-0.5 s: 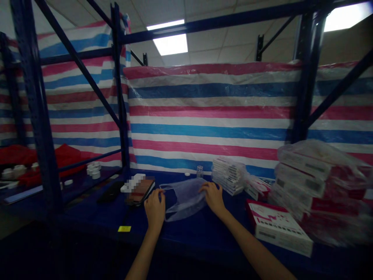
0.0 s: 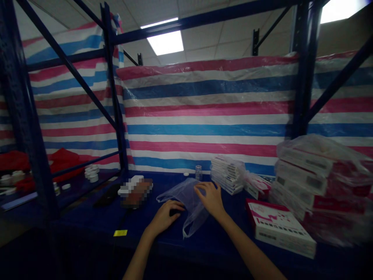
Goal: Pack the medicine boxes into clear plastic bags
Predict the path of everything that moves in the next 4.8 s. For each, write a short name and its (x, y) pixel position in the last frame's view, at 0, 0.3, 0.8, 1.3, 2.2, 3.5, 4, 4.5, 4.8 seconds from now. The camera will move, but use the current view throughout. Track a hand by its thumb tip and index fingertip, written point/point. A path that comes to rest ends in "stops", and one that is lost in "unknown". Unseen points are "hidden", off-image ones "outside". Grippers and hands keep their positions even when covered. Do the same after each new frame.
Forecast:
clear plastic bag: (188, 202) (189, 197) (186, 196) (187, 196) (188, 206) (192, 207) (202, 214) (196, 212) (197, 213)
white and pink medicine box: (280, 226) (280, 226) (280, 226) (280, 226) (280, 226) (280, 226) (280, 226) (282, 228) (276, 191)
left hand: (180, 214)/(184, 210) (180, 214)/(184, 206) (175, 205)/(182, 198) (183, 208)/(188, 206) (179, 229)/(186, 203) (177, 212)/(185, 203) (187, 206)/(181, 187) (169, 192)/(162, 200) (169, 192)/(170, 195)
right hand: (196, 189)/(194, 188) (188, 208)/(185, 205) (195, 196)/(188, 196) (201, 199)/(200, 208) (197, 206)/(193, 201) unknown

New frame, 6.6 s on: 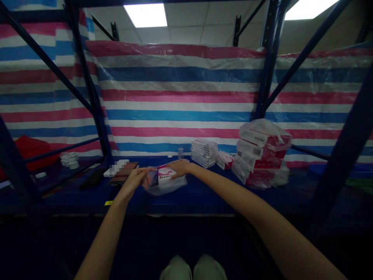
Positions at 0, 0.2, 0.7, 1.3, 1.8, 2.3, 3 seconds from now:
clear plastic bag: (163, 181) (162, 177) (165, 174) (173, 176) (174, 178) (171, 178) (171, 176)
left hand: (153, 168)/(156, 170) (142, 161)/(145, 164) (150, 150)/(152, 153) (178, 158)/(174, 147) (172, 168)/(172, 168) (168, 162)/(171, 161) (160, 167)/(163, 168)
right hand: (170, 182)/(166, 168) (181, 172)/(186, 167) (187, 155)/(185, 153) (172, 153)/(170, 159) (173, 160)/(171, 165) (174, 166)/(170, 168) (180, 169)/(175, 169)

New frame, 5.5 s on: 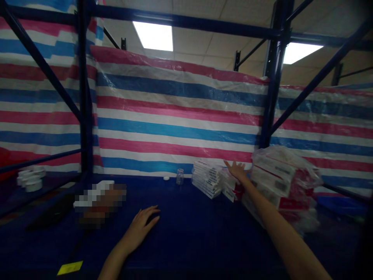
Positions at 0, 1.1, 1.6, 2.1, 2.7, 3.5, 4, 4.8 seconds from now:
white bottle cap: (166, 178) (166, 178) (166, 178) (174, 173) (183, 167) (181, 170) (180, 170) (166, 169)
small clear bottle: (180, 177) (180, 177) (180, 177) (180, 177) (180, 177) (180, 177) (180, 178) (166, 178)
left hand: (158, 217)/(161, 211) (165, 189)/(171, 188) (157, 192)/(164, 191) (156, 194)/(162, 191) (158, 194)/(165, 193) (160, 192)/(166, 193) (160, 192)/(166, 193) (168, 185)/(161, 173)
right hand: (228, 161)/(232, 157) (175, 197)/(170, 198) (176, 192)/(171, 189) unknown

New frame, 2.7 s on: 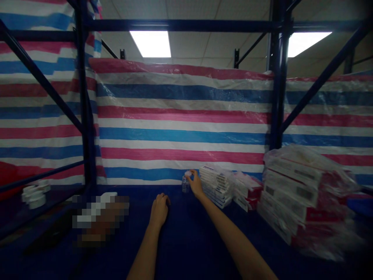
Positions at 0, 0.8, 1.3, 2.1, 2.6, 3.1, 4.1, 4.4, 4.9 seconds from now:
white bottle cap: (188, 173) (186, 176) (185, 177) (170, 177) (160, 185) (163, 184) (169, 176) (164, 176) (163, 181)
small clear bottle: (185, 185) (185, 185) (185, 186) (170, 188) (161, 193) (163, 193) (166, 189) (163, 188) (161, 190)
left hand: (163, 205)/(170, 204) (165, 203)/(171, 203) (165, 203)/(171, 203) (173, 195)/(165, 182) (161, 189)/(156, 179) (165, 189)/(159, 180) (170, 189)/(164, 184) (169, 187)/(161, 183) (163, 189)/(158, 181)
right hand: (187, 174)/(189, 170) (185, 178)/(186, 173) (184, 180)/(185, 175) (167, 184)/(170, 175) (159, 193)/(160, 179) (160, 190)/(165, 179) (165, 180)/(171, 172) (168, 177)/(168, 174) (159, 187)/(165, 177)

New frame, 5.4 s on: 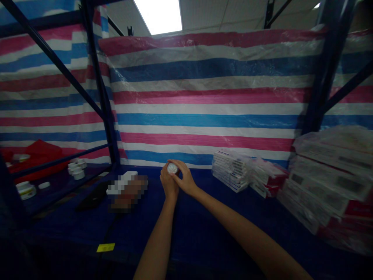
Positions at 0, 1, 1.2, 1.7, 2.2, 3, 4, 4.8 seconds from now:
white bottle cap: (172, 168) (176, 167) (176, 168) (174, 170) (175, 169) (175, 169) (180, 167) (178, 169)
small clear bottle: (173, 174) (180, 171) (180, 172) (177, 174) (177, 173) (178, 173) (180, 172) (182, 173)
left hand: (175, 170)/(168, 163) (179, 172)/(175, 165) (178, 172)/(174, 165) (176, 171)/(172, 162) (178, 171)/(173, 163) (178, 171)/(173, 164) (176, 172)/(173, 162) (181, 173)/(177, 165)
right hand: (170, 174)/(169, 161) (173, 171)/(173, 163) (172, 172)/(173, 163) (170, 175)/(172, 164) (171, 174)/(172, 162) (171, 173)/(173, 163) (175, 171)/(177, 163) (174, 172)/(176, 164)

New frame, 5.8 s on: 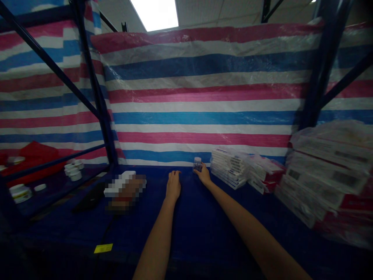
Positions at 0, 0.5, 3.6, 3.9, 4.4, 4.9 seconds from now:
bagged white and pink medicine box: (334, 143) (334, 143) hidden (212, 194) (207, 199) (203, 193)
left hand: (177, 180)/(181, 173) (177, 184)/(184, 178) (183, 181)/(188, 181) (183, 168)/(187, 170) (201, 186)/(199, 168) (182, 174)/(182, 170)

